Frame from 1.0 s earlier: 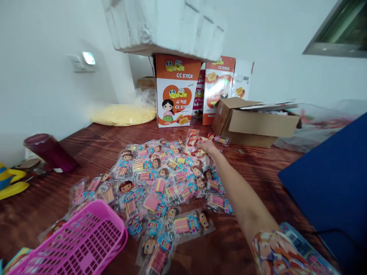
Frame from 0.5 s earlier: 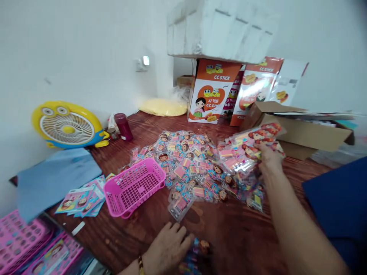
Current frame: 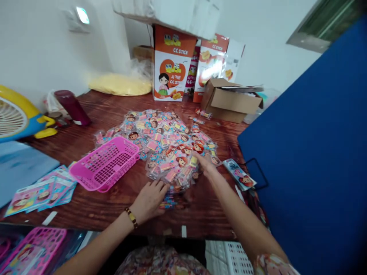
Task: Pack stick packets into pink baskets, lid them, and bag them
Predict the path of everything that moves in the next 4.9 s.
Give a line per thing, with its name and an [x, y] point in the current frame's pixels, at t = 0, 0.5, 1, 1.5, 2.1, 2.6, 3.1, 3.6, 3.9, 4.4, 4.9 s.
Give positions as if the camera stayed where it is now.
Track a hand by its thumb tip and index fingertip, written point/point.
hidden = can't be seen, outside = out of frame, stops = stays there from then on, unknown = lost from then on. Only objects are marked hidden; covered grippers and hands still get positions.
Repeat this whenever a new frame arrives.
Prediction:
loose handful of stick packets: [183, 164] [176, 164] [184, 165] [184, 167] [190, 169] [190, 169] [187, 169] [187, 169] [189, 170] [189, 170] [186, 174]
left hand: [163, 208]/[169, 187] [160, 214]/[167, 191] [160, 214]/[167, 191] [158, 209]/[166, 191] [159, 211]/[166, 192] [159, 211]/[167, 192] [160, 214]/[167, 191] [161, 215]/[167, 191] [161, 214]/[168, 190] [161, 214]/[168, 187] [160, 219]/[165, 196]
right hand: [195, 155]/[200, 151] [164, 170]/[162, 164] [179, 175]/[177, 170] [178, 177]/[175, 173] [218, 191]/[208, 185] [214, 189]/[208, 185] [194, 172]/[190, 166] [194, 173]/[188, 168] [189, 168]/[182, 163] [188, 171]/[182, 161] [183, 167]/[183, 162]

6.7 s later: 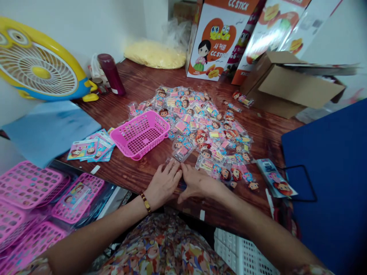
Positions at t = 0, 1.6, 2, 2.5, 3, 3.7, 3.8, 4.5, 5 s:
pink plastic basket: [141, 134] [149, 140] [148, 140] [144, 136] [139, 129] stops
stack of stick packets: [181, 182] [152, 141] [152, 142] [146, 139] [144, 128] stops
stack of stick packets: hidden hidden hidden hidden hidden [203, 185] [204, 183] [203, 184] [209, 197]
left hand: [180, 193]/[181, 171] [121, 148]/[123, 137] [120, 148]/[122, 136] [138, 156]/[142, 146] [153, 148]/[152, 134] [190, 180]/[194, 167] [190, 179]/[192, 171] [186, 174]/[185, 177] [189, 186]/[189, 186]
right hand: [179, 200]/[177, 167] [148, 150]/[148, 136] [145, 155]/[147, 133] [148, 140]/[141, 130] [212, 174]/[212, 165] [209, 170]/[211, 169] [218, 169]/[219, 168] [215, 176]/[216, 169] [216, 201]/[215, 198]

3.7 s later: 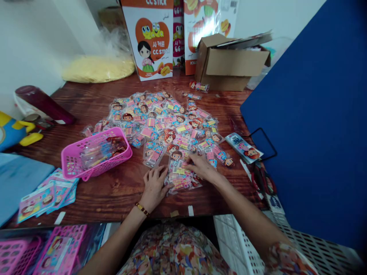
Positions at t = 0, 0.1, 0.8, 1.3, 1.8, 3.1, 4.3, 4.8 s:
stack of stick packets: [183, 182] [184, 180] [182, 182] [189, 192] [193, 178] [168, 185] [172, 187] [171, 187]
small bunch of stick packets: hidden hidden hidden hidden hidden [211, 161] [212, 157] [224, 173]
left hand: [171, 183]/[170, 169] [170, 182]/[170, 173] [163, 180]/[163, 183] [167, 190]/[168, 190] [167, 176]/[165, 169] [166, 190]/[169, 178] [165, 190]/[166, 188] [164, 190]/[166, 188]
right hand: [185, 166]/[186, 164] [192, 162]/[193, 160] [190, 170]/[189, 163] [196, 193]/[195, 191] [201, 179]/[197, 174] [175, 192]/[172, 180] [212, 160]/[213, 160] [228, 175]/[228, 169]

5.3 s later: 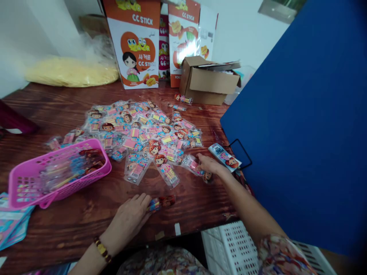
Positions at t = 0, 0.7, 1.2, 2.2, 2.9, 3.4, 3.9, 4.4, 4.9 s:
stack of stick packets: [155, 204] [155, 213] [153, 220] [154, 221] [150, 204] [151, 202] [152, 201] [145, 206] [142, 208]
small bunch of stick packets: [195, 184] [171, 187] [142, 190] [127, 196] [137, 196] hidden hidden hidden hidden
left hand: [148, 209]/[150, 206] [146, 219]/[152, 212] [143, 229]/[150, 219] [146, 226]/[151, 215] [146, 210]/[148, 205] [147, 213]/[147, 194] [142, 213]/[147, 200] [135, 219]/[139, 208] [135, 219]/[137, 207]

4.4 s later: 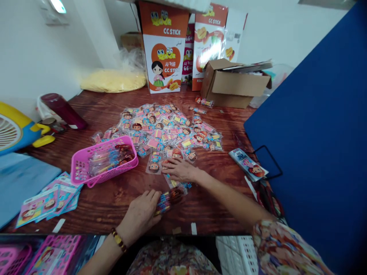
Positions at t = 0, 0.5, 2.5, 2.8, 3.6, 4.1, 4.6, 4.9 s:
right hand: [172, 175]/[165, 170] [197, 175]/[193, 166] [199, 150]/[193, 141] [198, 149]/[195, 146] [198, 145]/[192, 136] [200, 146]/[195, 140] [206, 153]/[204, 146] [178, 170]/[178, 161]

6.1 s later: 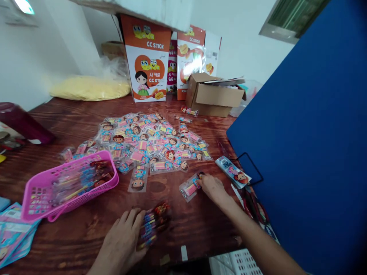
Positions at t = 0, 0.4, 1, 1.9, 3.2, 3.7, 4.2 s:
small bunch of stick packets: hidden hidden [177, 188] [183, 188] [177, 192] [176, 190] [190, 177]
right hand: [198, 179]/[198, 176] [169, 164]/[170, 158] [178, 167]/[180, 165] [198, 191]/[195, 183] [187, 194]/[179, 186] [181, 188]/[178, 180] [189, 181]/[187, 172]

